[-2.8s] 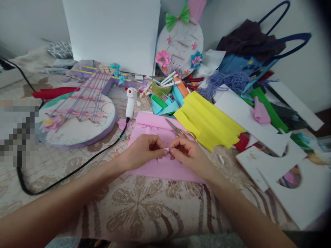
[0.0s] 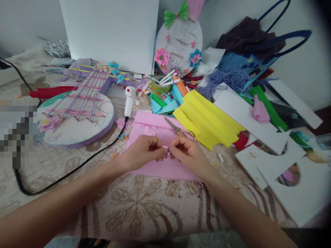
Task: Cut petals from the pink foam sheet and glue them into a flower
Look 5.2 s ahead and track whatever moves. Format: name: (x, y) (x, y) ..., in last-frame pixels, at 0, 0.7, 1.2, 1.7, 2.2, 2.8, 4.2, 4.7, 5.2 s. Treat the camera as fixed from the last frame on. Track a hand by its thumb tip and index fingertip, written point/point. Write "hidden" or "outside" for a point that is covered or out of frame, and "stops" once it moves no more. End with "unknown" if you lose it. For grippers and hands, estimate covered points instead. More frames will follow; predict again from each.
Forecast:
left hand: (168, 151)/(166, 156) (169, 157)/(168, 159) (169, 159)/(168, 159) (167, 144)/(164, 148) (165, 142)/(163, 146) (168, 146)/(165, 149) (169, 151)/(167, 157) (167, 146)/(165, 149) (167, 146)/(164, 151)
right hand: (171, 149)/(172, 152) (170, 151)/(173, 155) (172, 149)/(174, 153) (168, 149)/(171, 153) (168, 151)/(169, 151) (170, 146)/(171, 149) (171, 147)/(173, 151) (171, 147)/(173, 151) (177, 141)/(177, 142)

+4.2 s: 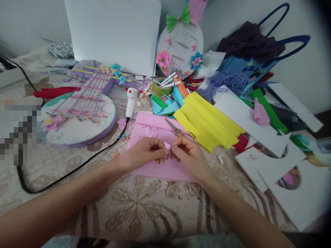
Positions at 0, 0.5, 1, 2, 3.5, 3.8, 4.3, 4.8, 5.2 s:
gold-handled scissors: (178, 132) (178, 132) (179, 132) (177, 137) stops
left hand: (170, 152)/(167, 157) (167, 147)/(165, 150) (168, 147)/(165, 152) (167, 152)/(164, 153) (169, 155)/(165, 158) (169, 152)/(166, 156) (168, 146)/(164, 155) (167, 142)/(164, 153) (169, 150)/(164, 155)
right hand: (172, 148)/(173, 152) (171, 148)/(173, 152) (178, 142)/(178, 143) (169, 147)/(171, 152) (170, 151)/(172, 152) stops

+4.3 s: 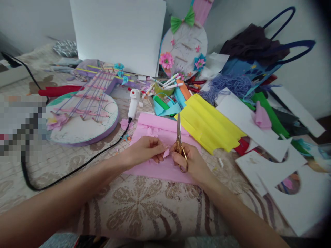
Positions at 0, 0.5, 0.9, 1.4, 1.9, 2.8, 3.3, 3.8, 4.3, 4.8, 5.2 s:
small pink petal piece: (167, 153) (167, 151) (166, 151) (166, 153) (165, 144) (159, 136) (159, 136) (159, 136) (158, 137) (159, 138) (162, 144)
gold-handled scissors: (179, 141) (180, 140) (179, 142) (179, 142) (177, 147) (170, 151) (169, 150) (170, 151) (170, 151) (175, 145) (183, 133)
left hand: (169, 148)/(165, 156) (168, 144)/(166, 155) (170, 152)/(166, 156) (169, 147)/(165, 154) (168, 145)/(163, 149) (161, 138)/(158, 140) (161, 138)/(158, 140) (161, 138)/(157, 140) (161, 138)/(157, 140) (161, 140)/(158, 142) (164, 145)/(160, 146)
right hand: (170, 154)/(172, 156) (172, 153)/(173, 154) (171, 154)/(173, 155) (171, 155)/(172, 156) (171, 152)/(173, 156) (168, 158)/(174, 167) (168, 158)/(175, 167) (167, 158)/(176, 167) (167, 157)/(176, 167) (172, 151)/(178, 160) (181, 141)/(184, 142)

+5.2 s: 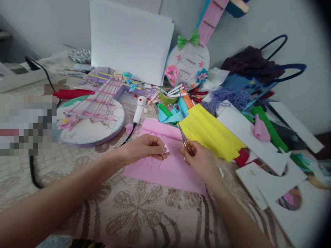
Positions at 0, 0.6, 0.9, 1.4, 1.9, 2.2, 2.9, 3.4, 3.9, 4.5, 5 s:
small pink petal piece: (166, 149) (170, 157) (171, 157) (171, 155) (173, 158) (172, 156) (170, 154) (170, 153) (172, 155) (168, 143) (164, 138)
gold-handled scissors: (185, 141) (182, 142) (182, 142) (182, 142) (182, 142) (182, 142) (182, 140) (188, 141) (186, 145) (183, 151) (175, 156)
left hand: (167, 151)/(164, 152) (172, 159)/(169, 160) (173, 160)/(170, 159) (174, 162)/(170, 154) (173, 160)/(174, 157) (172, 154)/(171, 152) (173, 158)/(169, 159) (171, 153)/(171, 153) (173, 151)/(172, 154) (172, 143)/(166, 148) (168, 138)/(162, 142)
right hand: (183, 148)/(185, 149) (175, 160)/(173, 160) (175, 161)/(174, 162) (177, 158)/(176, 160) (176, 160)/(175, 160) (176, 159)/(176, 160) (185, 149)/(185, 150) (187, 146)/(189, 145) (175, 156)/(179, 160) (181, 156)/(177, 165) (170, 163)/(175, 172)

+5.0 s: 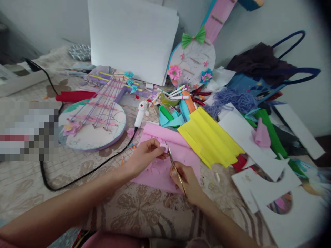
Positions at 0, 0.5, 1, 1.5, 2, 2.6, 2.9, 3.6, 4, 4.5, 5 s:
small pink petal piece: (164, 147) (164, 147) (164, 148) (164, 147) (163, 148) (162, 149) (162, 150) (161, 150) (161, 150) (161, 149) (168, 156)
gold-handled scissors: (174, 166) (174, 166) (174, 165) (174, 165) (174, 165) (172, 165) (173, 165) (173, 166) (173, 166) (174, 165) (181, 155)
left hand: (168, 148)/(162, 151) (168, 148)/(162, 152) (168, 149)/(162, 152) (167, 148)/(162, 151) (167, 150)/(161, 152) (166, 151)/(160, 151) (165, 152)/(160, 152) (165, 152)/(160, 152) (164, 153)/(159, 152) (164, 151)/(159, 151) (171, 157)/(166, 159)
right hand: (169, 171)/(173, 179) (169, 171)/(174, 179) (169, 171)/(174, 179) (169, 171)/(175, 179) (169, 173)/(177, 179) (174, 172)/(176, 182) (175, 173)/(178, 183) (171, 173)/(179, 182) (170, 174)/(179, 183) (172, 171)/(179, 181) (171, 166)/(173, 168)

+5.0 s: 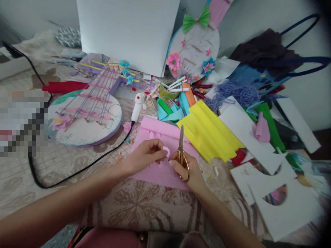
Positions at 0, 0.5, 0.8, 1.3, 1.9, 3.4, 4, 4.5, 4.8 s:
small pink petal piece: (167, 152) (168, 153) (163, 145) (162, 142) (162, 142) (160, 141) (160, 141) (166, 151) (167, 161)
gold-handled scissors: (180, 150) (181, 151) (174, 158) (172, 159) (173, 158) (173, 158) (173, 158) (178, 156) (180, 153)
left hand: (170, 153)/(164, 154) (172, 156)/(166, 157) (168, 147)/(164, 149) (166, 144)/(161, 146) (166, 144)/(160, 146) (164, 144)/(159, 146) (165, 143)/(159, 146) (170, 154)/(165, 156) (169, 165)/(166, 164)
right hand: (170, 161)/(172, 163) (172, 159)/(173, 164) (175, 164)/(172, 172) (173, 166)/(173, 174) (171, 166)/(175, 174) (169, 166)/(175, 174) (169, 165)/(175, 173) (180, 162)/(175, 172) (172, 164)/(174, 166)

